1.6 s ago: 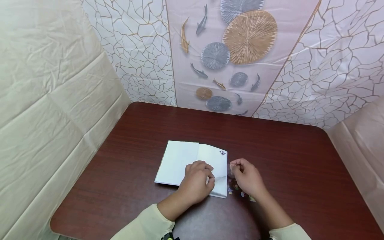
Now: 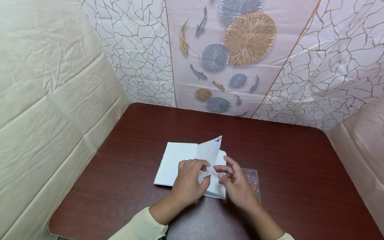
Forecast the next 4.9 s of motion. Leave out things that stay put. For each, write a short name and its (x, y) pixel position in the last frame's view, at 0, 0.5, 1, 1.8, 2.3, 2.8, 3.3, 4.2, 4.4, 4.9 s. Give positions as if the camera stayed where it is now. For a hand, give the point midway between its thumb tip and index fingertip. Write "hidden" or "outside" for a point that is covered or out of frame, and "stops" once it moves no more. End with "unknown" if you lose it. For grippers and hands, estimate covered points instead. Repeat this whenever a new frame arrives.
left hand: (212, 170) (194, 161) (189, 167) (195, 173) (196, 173) (195, 171) (197, 171) (191, 165) (191, 158) (197, 149)
right hand: (225, 165) (216, 181) stops

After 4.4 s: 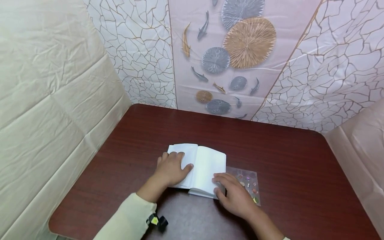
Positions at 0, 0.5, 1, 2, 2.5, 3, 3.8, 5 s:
left hand: (192, 159) (198, 150) (197, 154) (195, 157) (200, 162) (206, 170) (218, 188) (223, 194)
right hand: (217, 184) (217, 184) (217, 185) (218, 183) (219, 181) (220, 181) (230, 176) (253, 178)

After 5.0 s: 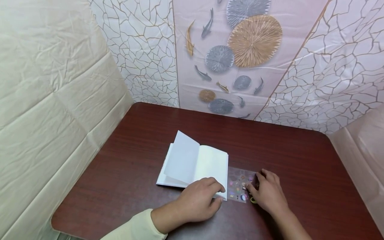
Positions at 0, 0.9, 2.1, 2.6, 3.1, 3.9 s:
clear sheet of colorful stickers: (244, 185) (244, 185) (241, 190) (236, 192) (232, 191) (226, 193)
left hand: (225, 194) (226, 190) (229, 183) (231, 188) stops
right hand: (256, 178) (252, 179) (247, 179) (243, 183) (242, 178) (233, 187)

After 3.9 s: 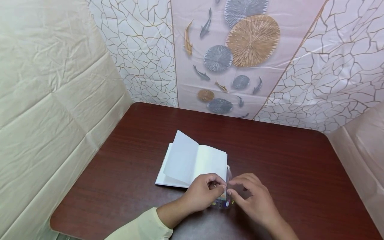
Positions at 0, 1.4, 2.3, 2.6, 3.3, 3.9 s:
clear sheet of colorful stickers: (225, 192) (226, 199) (226, 198) (226, 198) (226, 202) (226, 202)
right hand: (232, 187) (233, 194) (231, 192) (232, 194) stops

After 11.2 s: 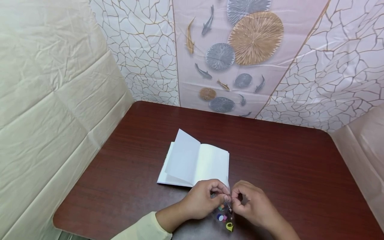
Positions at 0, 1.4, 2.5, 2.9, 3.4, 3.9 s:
clear sheet of colorful stickers: (227, 206) (228, 200) (228, 200) (229, 200) (228, 194) (229, 198)
left hand: (232, 196) (228, 191) (227, 190) (228, 190) (225, 192) (227, 186)
right hand: (238, 199) (250, 192) (244, 193) (240, 186) (235, 189) (236, 192)

